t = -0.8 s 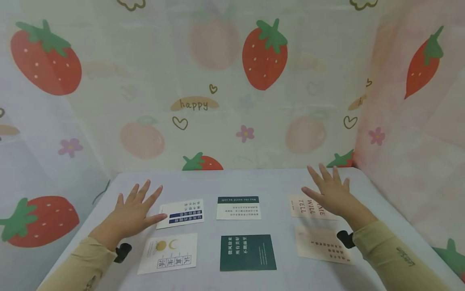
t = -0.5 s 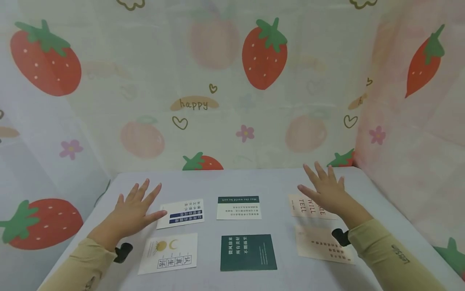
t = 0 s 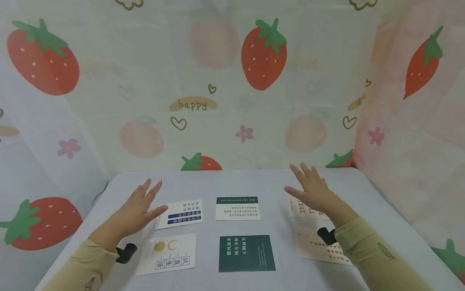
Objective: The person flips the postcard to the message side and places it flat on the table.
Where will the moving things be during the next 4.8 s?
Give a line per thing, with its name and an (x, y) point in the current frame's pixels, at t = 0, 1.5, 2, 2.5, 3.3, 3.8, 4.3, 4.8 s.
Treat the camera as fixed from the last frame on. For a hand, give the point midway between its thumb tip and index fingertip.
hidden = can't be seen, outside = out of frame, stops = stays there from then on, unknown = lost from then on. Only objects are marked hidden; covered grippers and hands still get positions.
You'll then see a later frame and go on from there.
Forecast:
left hand: (167, 191) (160, 189) (156, 189) (156, 194) (157, 194) (155, 196) (155, 198) (156, 200)
right hand: (282, 174) (241, 176) (228, 181) (220, 181) (213, 184) (208, 188) (205, 194) (204, 202)

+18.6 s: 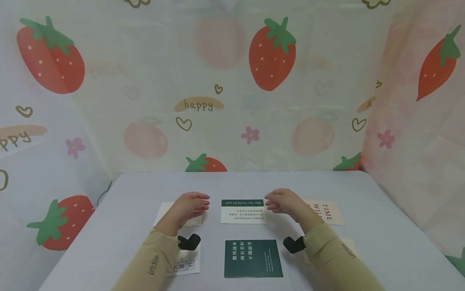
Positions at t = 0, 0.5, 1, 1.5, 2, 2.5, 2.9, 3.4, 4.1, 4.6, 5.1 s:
left hand: (207, 195) (214, 200) (217, 203) (218, 204) (221, 202) stops

